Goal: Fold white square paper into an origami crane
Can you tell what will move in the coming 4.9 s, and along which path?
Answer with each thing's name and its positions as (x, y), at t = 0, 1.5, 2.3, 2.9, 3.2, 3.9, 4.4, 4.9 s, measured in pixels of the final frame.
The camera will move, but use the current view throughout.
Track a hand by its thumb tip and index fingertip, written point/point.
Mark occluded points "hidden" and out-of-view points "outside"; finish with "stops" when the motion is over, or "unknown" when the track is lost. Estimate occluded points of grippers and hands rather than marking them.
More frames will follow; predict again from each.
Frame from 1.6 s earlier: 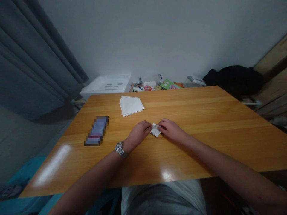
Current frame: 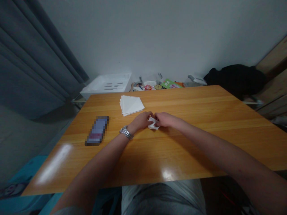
partly folded white origami paper: (154, 124) (155, 129) (156, 127) (156, 131) (157, 129) (156, 132) stops
left hand: (152, 121)/(154, 119) (155, 124)/(154, 124) (155, 126)/(155, 121) (155, 126)/(155, 126) (155, 127)/(155, 123) (156, 125)/(154, 127) stops
right hand: (156, 126)/(155, 121) (157, 125)/(158, 126) (159, 125)/(157, 124) (160, 128)/(158, 127) (160, 127)/(160, 127) (160, 126)/(160, 128) (161, 126)/(158, 129) (164, 127)/(157, 126)

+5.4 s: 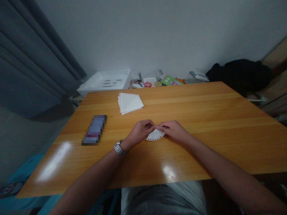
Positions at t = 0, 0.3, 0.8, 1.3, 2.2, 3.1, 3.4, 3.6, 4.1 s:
partly folded white origami paper: (156, 134) (155, 133) (158, 130) (158, 131) (160, 129) (160, 129) (160, 131) stops
left hand: (156, 127)/(156, 129) (156, 126)/(155, 128) (157, 126)/(156, 127) (156, 127)/(156, 127) (153, 124)/(155, 123) stops
right hand: (158, 128)/(156, 130) (158, 127)/(156, 130) (161, 124)/(159, 127) (158, 127)/(157, 127) (161, 124)/(161, 126) (160, 124)/(160, 126) (159, 127)/(160, 129) stops

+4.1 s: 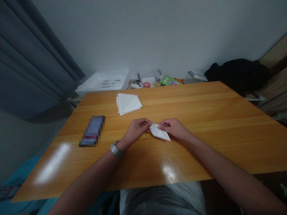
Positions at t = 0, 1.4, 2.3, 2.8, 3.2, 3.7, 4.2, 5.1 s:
partly folded white origami paper: (159, 132) (157, 131) (158, 128) (158, 128) (159, 129) (156, 127) stops
left hand: (153, 124)/(152, 125) (152, 125)/(152, 127) (151, 126)/(155, 128) (149, 124)/(152, 118) (154, 131)/(157, 127) (153, 128)/(149, 126) (150, 128)/(152, 127) (154, 124)/(153, 125)

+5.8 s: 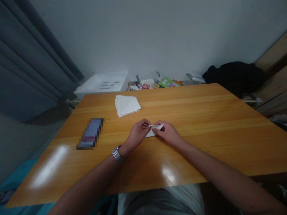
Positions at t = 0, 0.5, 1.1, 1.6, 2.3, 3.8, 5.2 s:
right hand: (153, 129)/(153, 129) (155, 128)/(154, 128) (156, 128)/(154, 127) (158, 127)/(155, 125) (158, 125)/(156, 125) (156, 129)/(154, 125) (156, 129)/(155, 129)

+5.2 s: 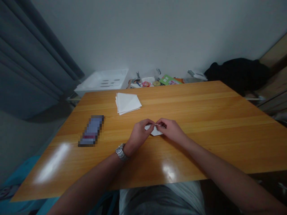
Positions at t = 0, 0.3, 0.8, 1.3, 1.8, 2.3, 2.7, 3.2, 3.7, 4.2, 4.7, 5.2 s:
partly folded white origami paper: (155, 130) (156, 129) (158, 126) (156, 126) (154, 126) (153, 125) (153, 126) (153, 126) (155, 123) stops
left hand: (154, 125)/(155, 126) (154, 125)/(156, 124) (158, 125)/(156, 123) (153, 122)/(152, 121) (154, 122)/(153, 122) (152, 121)/(151, 121) (153, 122)/(151, 122) (153, 122)/(152, 123) (154, 125)/(153, 121) (153, 123)/(152, 119) (151, 122)/(151, 119) (149, 120)/(150, 118)
right hand: (157, 126)/(155, 127) (156, 126)/(156, 125) (160, 125)/(157, 124) (156, 128)/(154, 122) (158, 123)/(157, 125) (158, 123)/(157, 122) (160, 119)/(158, 122) (160, 119)/(158, 122) (161, 117)/(160, 119) (163, 115)/(161, 118) (161, 119)/(159, 121) (162, 118)/(158, 121)

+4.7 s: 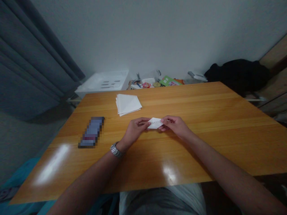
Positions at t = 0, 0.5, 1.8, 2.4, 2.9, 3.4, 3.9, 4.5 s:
left hand: (152, 124)/(151, 120) (149, 121)/(150, 119) (158, 146)/(162, 132) (159, 149)/(163, 132) (159, 147)/(162, 132) (158, 140)/(161, 131) (156, 131)/(157, 127) (155, 131)/(156, 127)
right hand: (161, 121)/(159, 122) (162, 119)/(158, 122) (161, 129)/(156, 123) (160, 127)/(155, 119) (160, 121)/(156, 114) (161, 128)/(156, 123) (160, 128)/(156, 124) (160, 127)/(157, 126)

